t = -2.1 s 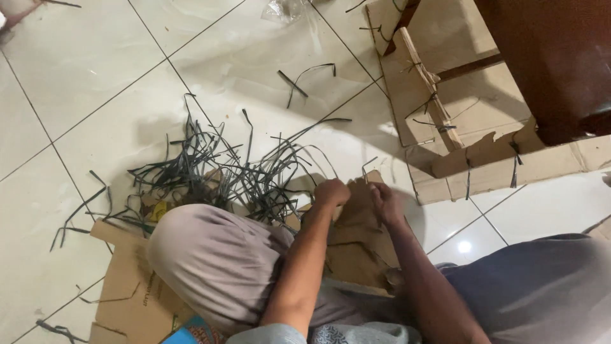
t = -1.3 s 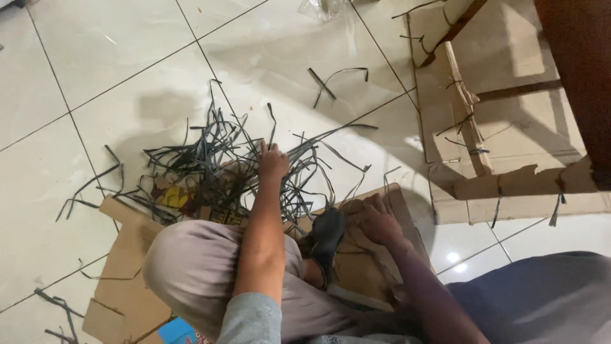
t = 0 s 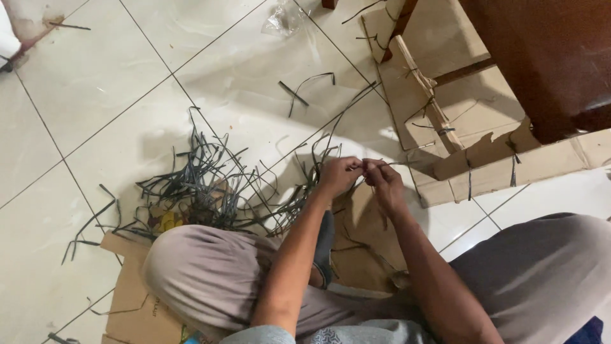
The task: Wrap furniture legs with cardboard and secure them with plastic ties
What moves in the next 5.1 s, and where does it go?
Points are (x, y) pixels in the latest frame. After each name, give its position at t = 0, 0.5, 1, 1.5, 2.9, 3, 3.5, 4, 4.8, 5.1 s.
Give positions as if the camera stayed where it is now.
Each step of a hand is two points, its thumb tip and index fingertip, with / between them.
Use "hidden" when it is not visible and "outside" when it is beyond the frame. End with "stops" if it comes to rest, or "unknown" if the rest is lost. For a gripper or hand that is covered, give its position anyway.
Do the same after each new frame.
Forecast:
black plastic tie: (365, 167) (404, 186) (368, 178) (361, 184) (338, 169) (339, 164) (357, 168) (396, 183) (492, 206) (477, 174)
small tangle of black plastic ties: (315, 177) (328, 180) (308, 161) (302, 169) (313, 122) stops
left hand: (364, 172)/(362, 165) (340, 194)/(334, 169) (311, 161)/(310, 159) (291, 150)/(279, 140) (326, 143)/(324, 143) (330, 147)/(328, 147) (351, 155)/(348, 156) (397, 171)/(394, 169) (451, 186)/(442, 166) (443, 175)/(441, 152)
right hand: (369, 164)/(365, 163) (410, 182)/(406, 179) (378, 175)/(376, 182) (365, 180)/(363, 185) (352, 178)/(350, 181) (358, 164)/(348, 171) (366, 177)/(367, 183) (397, 183)/(395, 187) (492, 209)/(490, 209) (482, 173)/(481, 169)

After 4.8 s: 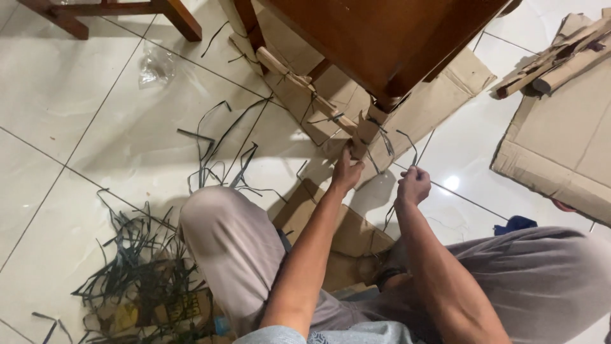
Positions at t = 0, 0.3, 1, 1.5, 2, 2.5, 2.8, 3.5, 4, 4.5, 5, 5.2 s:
black plastic tie: (412, 164) (385, 143) (379, 140) (369, 143) (359, 151) (367, 160) (365, 167) (363, 162) stops
left hand: (364, 165)/(353, 148) (356, 156)/(348, 136) (345, 144)/(344, 142) (348, 145)/(352, 143) (347, 151)/(345, 155) (359, 165)/(359, 163) (362, 163)/(361, 162) (360, 166)/(360, 164) (356, 171)/(359, 164) (351, 174)/(353, 165) (354, 171)/(357, 168) (355, 172)/(359, 170)
right hand: (413, 167)/(412, 167) (387, 140)/(386, 136) (374, 139)/(379, 135) (370, 148)/(368, 152) (377, 152)/(371, 149) (378, 160)/(378, 161) (367, 170)/(367, 170) (361, 177)/(360, 175) (360, 161)/(364, 161) (359, 164)/(359, 158) (360, 171)/(356, 163) (367, 169)/(360, 163)

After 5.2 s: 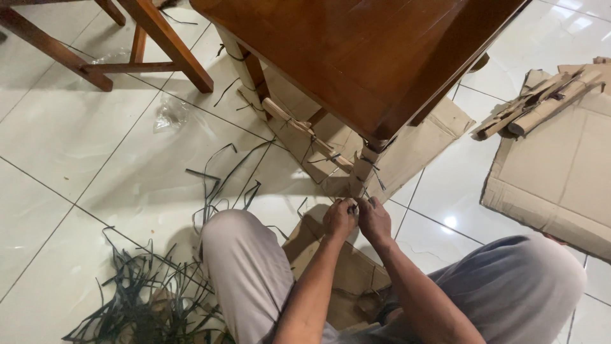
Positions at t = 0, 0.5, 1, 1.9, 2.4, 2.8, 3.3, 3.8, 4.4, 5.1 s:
left hand: (351, 210)/(354, 208) (353, 201)/(351, 203) (354, 199)/(356, 201) (354, 207)/(353, 204) (346, 203)/(348, 203) (344, 196)/(344, 198) (353, 197)/(349, 195) (356, 202)/(348, 205) (351, 201)/(354, 207) (356, 206)/(354, 210)
right hand: (361, 207)/(355, 202) (358, 206)/(356, 204) (353, 202)/(356, 202) (359, 207)/(357, 206) (366, 204)/(365, 205) (375, 198)/(376, 198) (370, 204)/(367, 198) (364, 209)/(362, 205) (366, 206)/(367, 208) (370, 201)/(372, 200)

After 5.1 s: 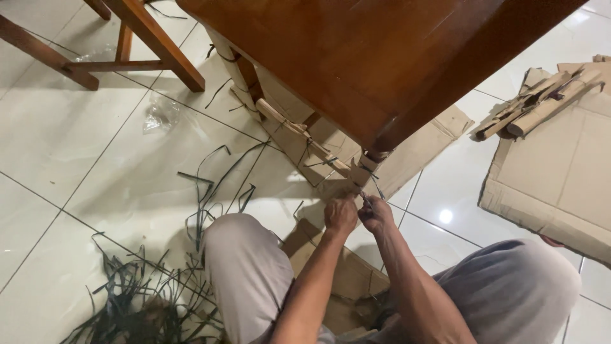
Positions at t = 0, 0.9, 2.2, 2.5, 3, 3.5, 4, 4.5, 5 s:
left hand: (352, 201)/(351, 206) (347, 199)/(350, 196) (355, 189)/(352, 193) (352, 197)/(355, 192) (352, 191)/(353, 189) (346, 192)/(348, 193) (360, 195)/(357, 194) (353, 200)/(355, 195) (352, 202)/(352, 197)
right hand: (366, 196)/(368, 195) (364, 191)/(363, 188) (359, 195)/(358, 194) (355, 192)/(357, 190) (364, 193)/(368, 187) (366, 193)/(365, 195) (355, 200)/(357, 202) (356, 193)/(360, 192) (356, 195)/(360, 194)

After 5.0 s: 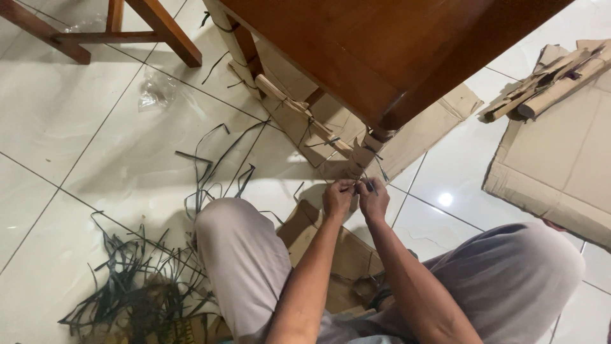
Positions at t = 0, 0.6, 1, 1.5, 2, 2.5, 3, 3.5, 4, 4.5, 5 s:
left hand: (353, 189)/(353, 184) (350, 186)/(353, 182) (348, 183)/(348, 185) (348, 181)/(346, 185) (346, 174)/(349, 180) (355, 179)/(351, 180) stops

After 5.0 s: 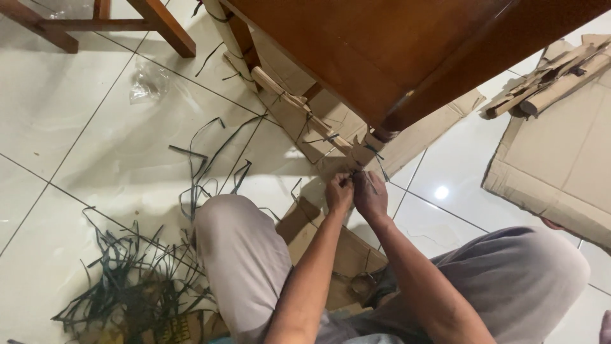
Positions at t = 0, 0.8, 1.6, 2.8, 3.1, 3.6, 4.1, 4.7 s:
wooden chair with cardboard-wrapped legs: (390, 46) (390, 46) (390, 46) (390, 46) (390, 46) (390, 46) outside outside
left hand: (350, 178)/(351, 178) (351, 177)/(348, 177) (348, 177)/(346, 178) (338, 169)/(337, 169) (333, 133)/(327, 123) (379, 104)/(331, 84) (427, 139)/(355, 104) (421, 141)/(344, 116)
right hand: (357, 182)/(355, 181) (354, 179)/(355, 179) (356, 182)/(361, 180) (375, 166)/(373, 175) (422, 124)/(419, 131) (510, 34)/(501, 40) (526, 22)/(499, 38) (512, 37)/(463, 51)

